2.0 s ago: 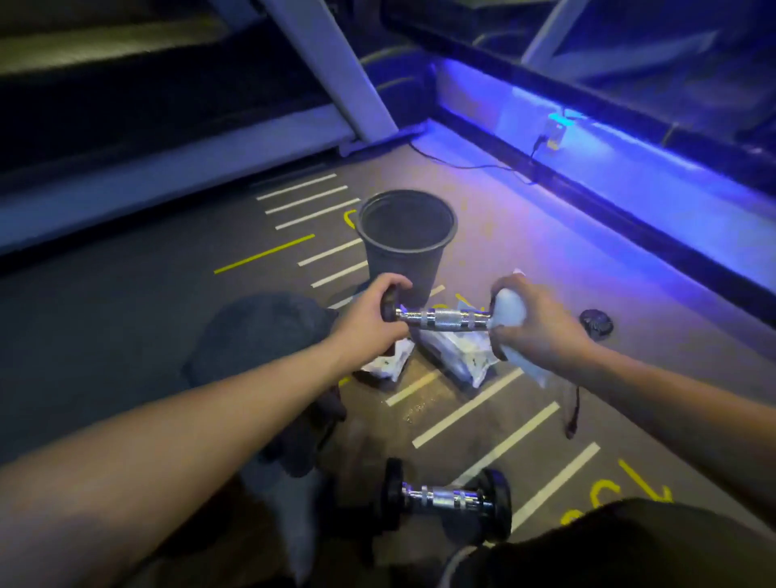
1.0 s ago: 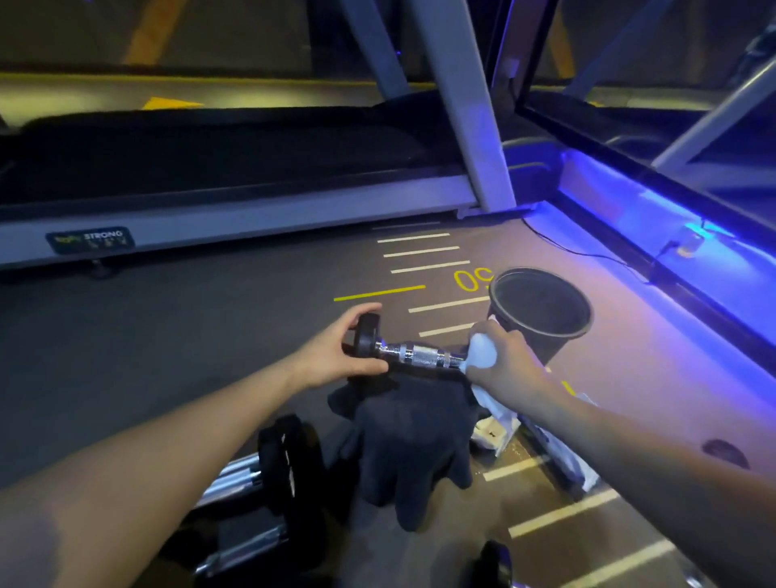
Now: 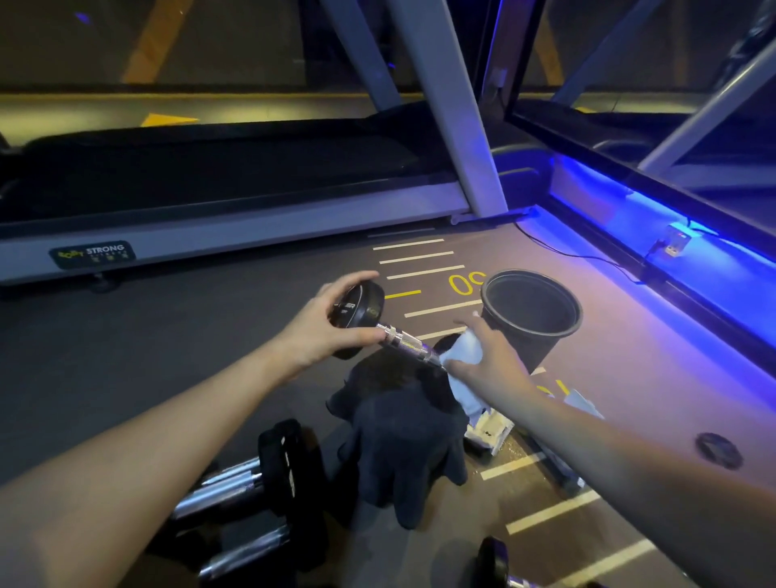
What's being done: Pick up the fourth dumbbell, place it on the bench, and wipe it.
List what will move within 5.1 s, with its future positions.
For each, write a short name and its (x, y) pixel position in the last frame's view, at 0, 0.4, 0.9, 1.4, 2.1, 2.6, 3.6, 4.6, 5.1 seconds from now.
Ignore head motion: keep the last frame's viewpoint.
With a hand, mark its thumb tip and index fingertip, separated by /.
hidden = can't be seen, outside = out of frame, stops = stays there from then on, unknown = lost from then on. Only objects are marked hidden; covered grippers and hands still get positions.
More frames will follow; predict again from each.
black dumbbell with chrome handle: (409, 343) (408, 344) (390, 333) (401, 349) (406, 348) (407, 342) (414, 339) (413, 350) (409, 347)
white wet wipe: (463, 359) (449, 324) (404, 324) (396, 351) (404, 358) (401, 358) (390, 329) (394, 366) (382, 347)
left hand: (386, 337)/(380, 275) (385, 334)/(380, 274) (388, 334)/(382, 273) (383, 333)/(380, 276) (386, 343)/(388, 283) (389, 337)/(388, 277) (389, 341)/(391, 277) (386, 354)/(396, 286) (375, 344)/(378, 286)
right hand: (447, 362)/(453, 319) (422, 338)/(428, 290) (368, 338)/(402, 269) (381, 359)/(375, 315) (369, 344)/(384, 333) (367, 346)/(387, 335) (370, 340)/(388, 333) (377, 337)/(397, 338) (362, 342)/(374, 330)

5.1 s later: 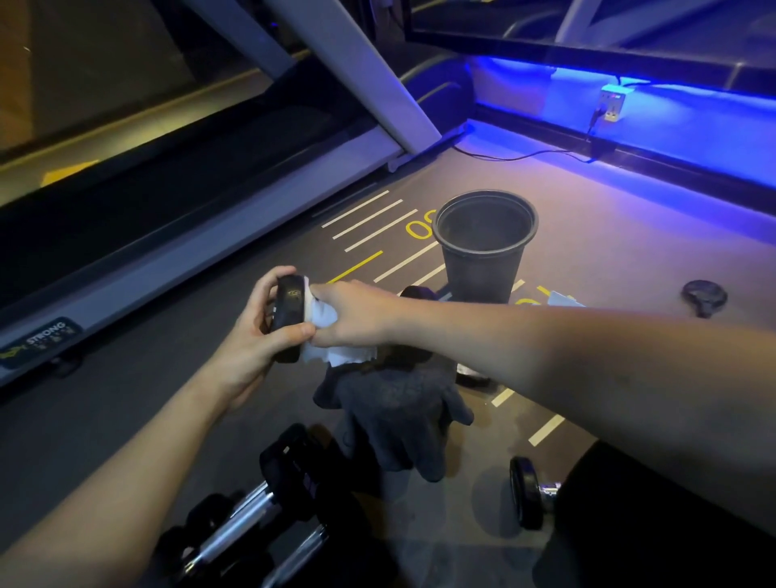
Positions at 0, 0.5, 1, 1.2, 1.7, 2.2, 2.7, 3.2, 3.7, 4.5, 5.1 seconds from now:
black dumbbell with chrome handle: (356, 320) (359, 326) (361, 322) (361, 323) (366, 329) (367, 321) (368, 322) (387, 327) (385, 319) stops
white wet wipe: (330, 330) (351, 337) (333, 340) (339, 339) (372, 341) (347, 320) (348, 320) (398, 337) (405, 330) stops
left hand: (312, 333)/(300, 270) (322, 343)/(310, 272) (322, 343)/(309, 273) (322, 342)/(308, 272) (329, 347)/(314, 275) (328, 339)/(315, 271) (330, 339)/(314, 271) (350, 342)/(333, 270) (345, 330)/(329, 264) (348, 325)/(328, 262) (344, 320)/(324, 261)
right hand: (305, 333)/(317, 316) (320, 310)/(339, 315) (315, 330)/(336, 317) (312, 341)/(338, 320) (342, 349)/(349, 321) (355, 338)/(351, 315) (356, 341)/(354, 320) (371, 362)/(377, 336) (410, 355)/(420, 325) (407, 343)/(415, 320) (407, 342)/(414, 317)

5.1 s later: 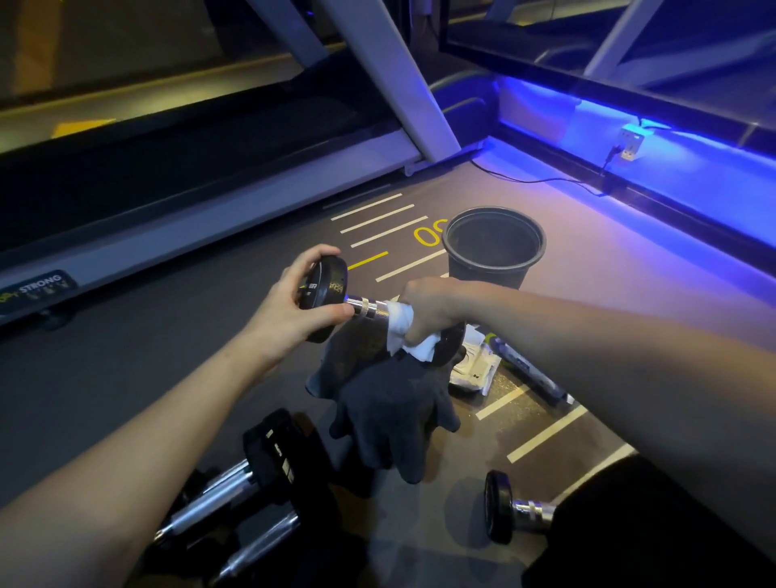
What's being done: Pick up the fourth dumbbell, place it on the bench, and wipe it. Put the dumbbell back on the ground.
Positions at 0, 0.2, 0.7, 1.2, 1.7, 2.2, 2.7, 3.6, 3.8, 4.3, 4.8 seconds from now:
black dumbbell with chrome handle: (390, 313) (391, 312) (390, 311) (388, 311) (386, 312) (382, 312) (383, 314) (438, 310) (504, 330) (561, 408) (533, 427)
white wet wipe: (404, 329) (403, 327) (403, 326) (402, 326) (406, 320) (436, 280) (436, 323) (504, 304) (573, 329) (617, 401) (582, 423)
left hand: (353, 312)/(341, 252) (356, 311)/(343, 250) (355, 311)/(342, 250) (354, 308)/(342, 249) (352, 307)/(339, 251) (353, 308)/(338, 252) (349, 311)/(333, 257) (404, 336)/(399, 279) (470, 356)/(470, 304) (526, 416)/(530, 381) (496, 431)/(501, 403)
right hand: (407, 342)/(417, 320) (404, 335)/(411, 315) (407, 339)/(418, 318) (407, 339)/(415, 316) (396, 338)/(414, 311) (436, 274)/(435, 230) (418, 326)/(439, 273) (483, 317)/(485, 273) (562, 340)/(556, 297) (612, 419)/(604, 393) (589, 437)/(580, 409)

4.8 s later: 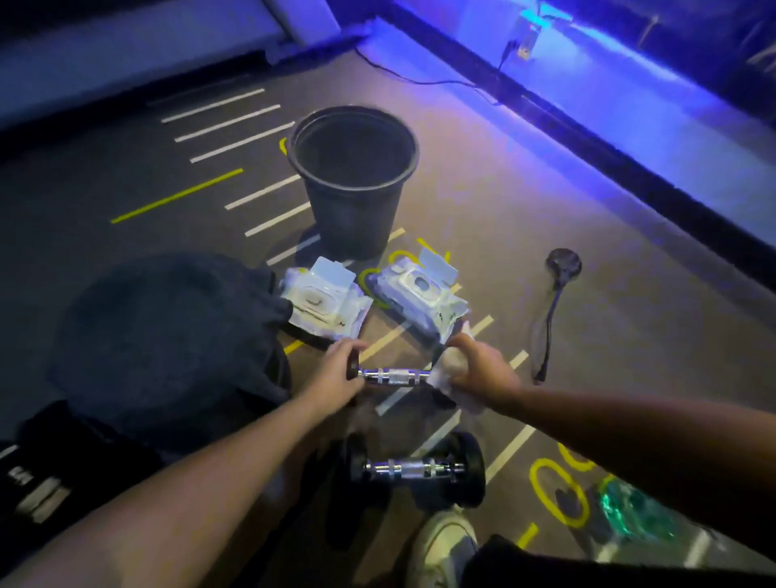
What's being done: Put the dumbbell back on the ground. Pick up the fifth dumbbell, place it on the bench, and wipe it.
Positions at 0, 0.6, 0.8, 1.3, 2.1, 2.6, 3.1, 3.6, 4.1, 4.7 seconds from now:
black dumbbell with chrome handle: (412, 469) (415, 471) (417, 466) (411, 464) (415, 413) (277, 274) (92, 271) (133, 298) (145, 294) (151, 281)
white wet wipe: (449, 369) (472, 425) (458, 452) (454, 446) (473, 401) (379, 243) (159, 219) (185, 256) (146, 235) (32, 297)
left hand: (358, 389)/(365, 356) (390, 469)/(386, 423) (387, 500)/(382, 441) (376, 496)/(381, 430) (372, 449)/(377, 399) (160, 343)/(153, 240) outside (7, 379)/outside (28, 390)/outside (32, 390)/outside
right hand: (454, 384)/(448, 353) (465, 458)/(470, 410) (453, 483)/(453, 426) (452, 483)/(447, 424) (469, 428)/(461, 399) (382, 300)/(349, 229) (178, 267)/(123, 207) (195, 302)/(160, 251) (168, 283)/(112, 214) (34, 351)/outside

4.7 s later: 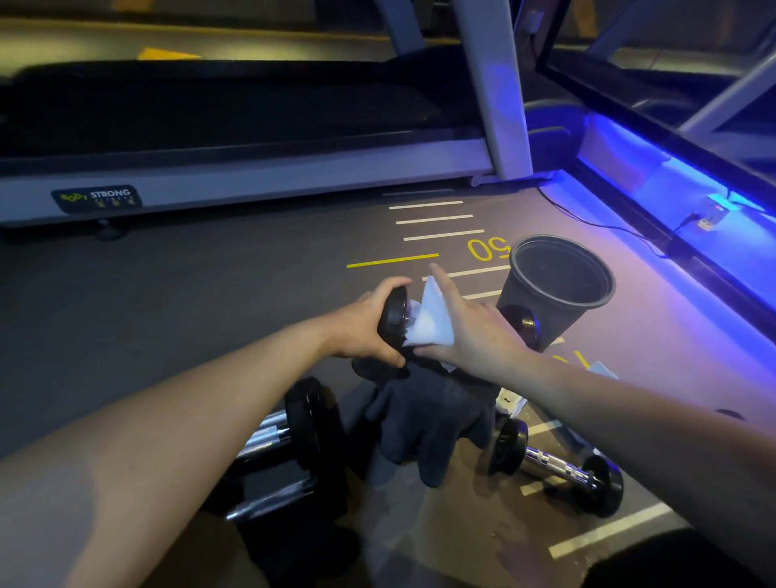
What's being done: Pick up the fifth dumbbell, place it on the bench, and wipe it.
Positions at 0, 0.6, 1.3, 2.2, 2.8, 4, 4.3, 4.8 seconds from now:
white wet wipe: (430, 318) (417, 321) (417, 325) (412, 328) (418, 327) (418, 325) (450, 330) (447, 329)
left hand: (403, 367)/(408, 281) (417, 330)/(408, 281) (406, 365)/(407, 284) (394, 369)/(407, 285) (397, 368)/(409, 285) (410, 359)/(409, 283) (411, 357)/(409, 283) (413, 352)/(409, 282)
right hand: (415, 346)/(435, 259) (400, 371)/(416, 305) (403, 346)/(406, 306) (412, 330)/(415, 315) (413, 347)/(421, 332) (426, 341)/(426, 318) (453, 352)/(463, 326) (457, 340)/(460, 320)

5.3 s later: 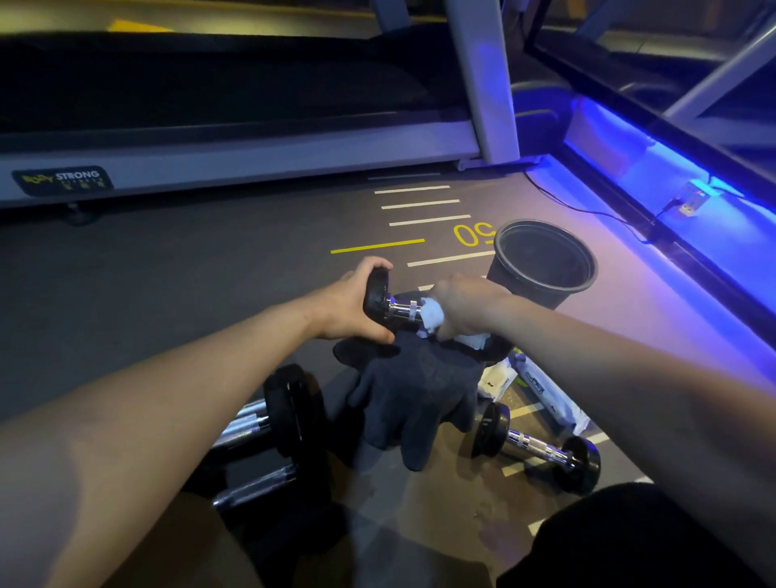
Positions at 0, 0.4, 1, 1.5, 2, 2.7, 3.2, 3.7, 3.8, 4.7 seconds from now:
white wet wipe: (433, 315) (432, 317) (454, 325) (455, 323) (454, 324) (454, 324) (462, 325) (464, 325) (464, 325) (479, 300)
right hand: (439, 337)/(444, 312) (433, 340)/(425, 309) (426, 324)/(410, 299) (457, 345)/(447, 307) (466, 336)/(466, 301) (452, 337)/(462, 296) (451, 341)/(464, 308) (456, 343)/(466, 313) (455, 342)/(464, 314) (469, 302)/(469, 255)

